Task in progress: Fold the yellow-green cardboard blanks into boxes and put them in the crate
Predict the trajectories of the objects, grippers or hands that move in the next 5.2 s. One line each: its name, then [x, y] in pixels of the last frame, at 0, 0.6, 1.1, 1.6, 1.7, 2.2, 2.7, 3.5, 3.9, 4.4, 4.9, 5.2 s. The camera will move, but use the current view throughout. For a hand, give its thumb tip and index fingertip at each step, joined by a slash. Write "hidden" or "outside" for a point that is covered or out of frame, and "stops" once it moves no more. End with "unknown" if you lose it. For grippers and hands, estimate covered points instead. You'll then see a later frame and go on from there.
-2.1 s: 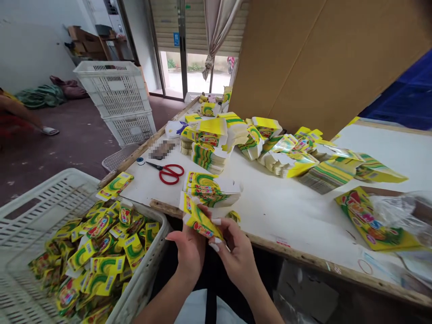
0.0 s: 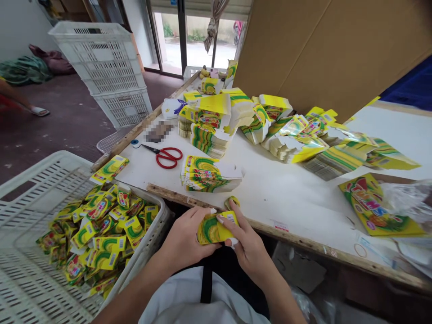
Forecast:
yellow-green cardboard box: [216, 229] [181, 222] hidden hidden hidden hidden hidden hidden hidden hidden hidden hidden
yellow-green cardboard box: hidden hidden [206, 168] [173, 199] [169, 204] [199, 208] [213, 230] [222, 226] [214, 228] [221, 229] hidden hidden
left hand: [216, 240]/[216, 216] [179, 238]/[179, 213] [185, 238]/[188, 212] [158, 205]/[191, 184] [146, 200]/[184, 190] [191, 199]/[194, 196] [224, 257]/[224, 215] [216, 237]/[216, 207] [211, 246]/[216, 216] [217, 247]/[221, 219] unknown
right hand: [231, 235]/[220, 218] [224, 219]/[230, 194] [221, 175]/[216, 163] [198, 218]/[200, 195] [187, 236]/[192, 207] [210, 218]/[206, 214] [226, 238]/[209, 232] [233, 228]/[221, 208] [235, 237]/[221, 226] [227, 243]/[224, 212] [222, 222]/[232, 192] [237, 205]/[235, 192]

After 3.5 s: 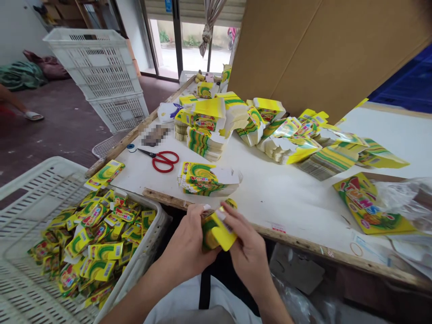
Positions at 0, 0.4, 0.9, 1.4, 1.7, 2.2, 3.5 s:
left hand: [212, 242]/[212, 211] [207, 251]/[212, 221] [213, 252]/[217, 224] unknown
right hand: [228, 232]/[216, 213] [231, 241]/[217, 231] [222, 248]/[219, 216] [217, 227]/[227, 195] [232, 208]/[230, 196] [217, 176]/[211, 168] [213, 180]/[207, 168]

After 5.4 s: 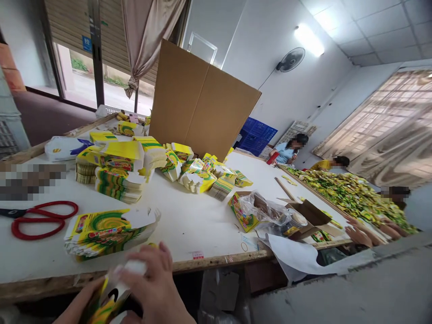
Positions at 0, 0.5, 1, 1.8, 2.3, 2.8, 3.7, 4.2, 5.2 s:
yellow-green cardboard box: [108, 297] [111, 308] [95, 323] outside outside stops
yellow-green cardboard box: hidden hidden hidden [104, 225] [106, 225] [108, 223] [51, 314] [84, 322] [103, 320]
right hand: [110, 309]/[114, 277] [96, 304]/[96, 280] outside/[87, 313] [129, 232]/[124, 219] [127, 231]/[124, 218] [123, 231]/[131, 219] outside/[79, 323] [131, 292]/[115, 316] [115, 318]/[95, 295]

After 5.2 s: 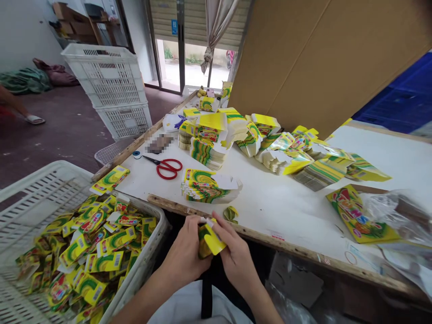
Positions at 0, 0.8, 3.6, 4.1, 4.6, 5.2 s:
yellow-green cardboard box: [210, 239] [145, 229] hidden hidden hidden hidden
green citrus peel: [231, 214] [232, 214] hidden hidden [286, 260] [256, 245]
left hand: [205, 250]/[209, 226] [155, 241]/[151, 221] unknown
right hand: [216, 243]/[205, 222] [227, 219]/[230, 211] unknown

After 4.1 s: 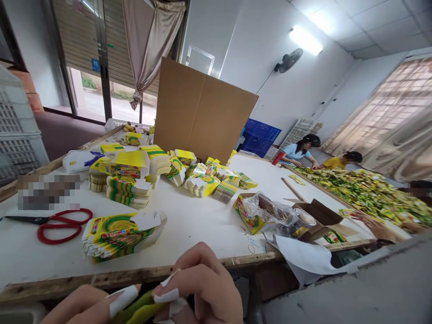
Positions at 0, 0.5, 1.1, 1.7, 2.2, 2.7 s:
green citrus peel: hidden [151, 297] [134, 295] [148, 272] [144, 285] outside

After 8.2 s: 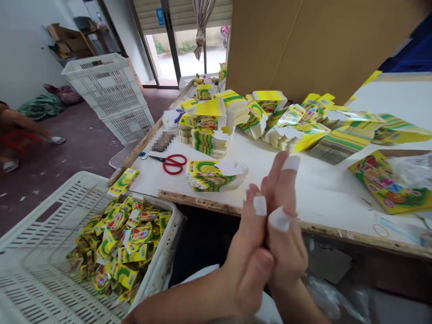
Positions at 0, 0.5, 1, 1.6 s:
green citrus peel: hidden hidden [231, 264] [246, 232]
left hand: [254, 228]/[248, 182] [230, 226]/[240, 175] [235, 221]/[233, 174] [234, 222]/[242, 189]
right hand: [266, 224]/[280, 173] [245, 262]/[263, 188] unknown

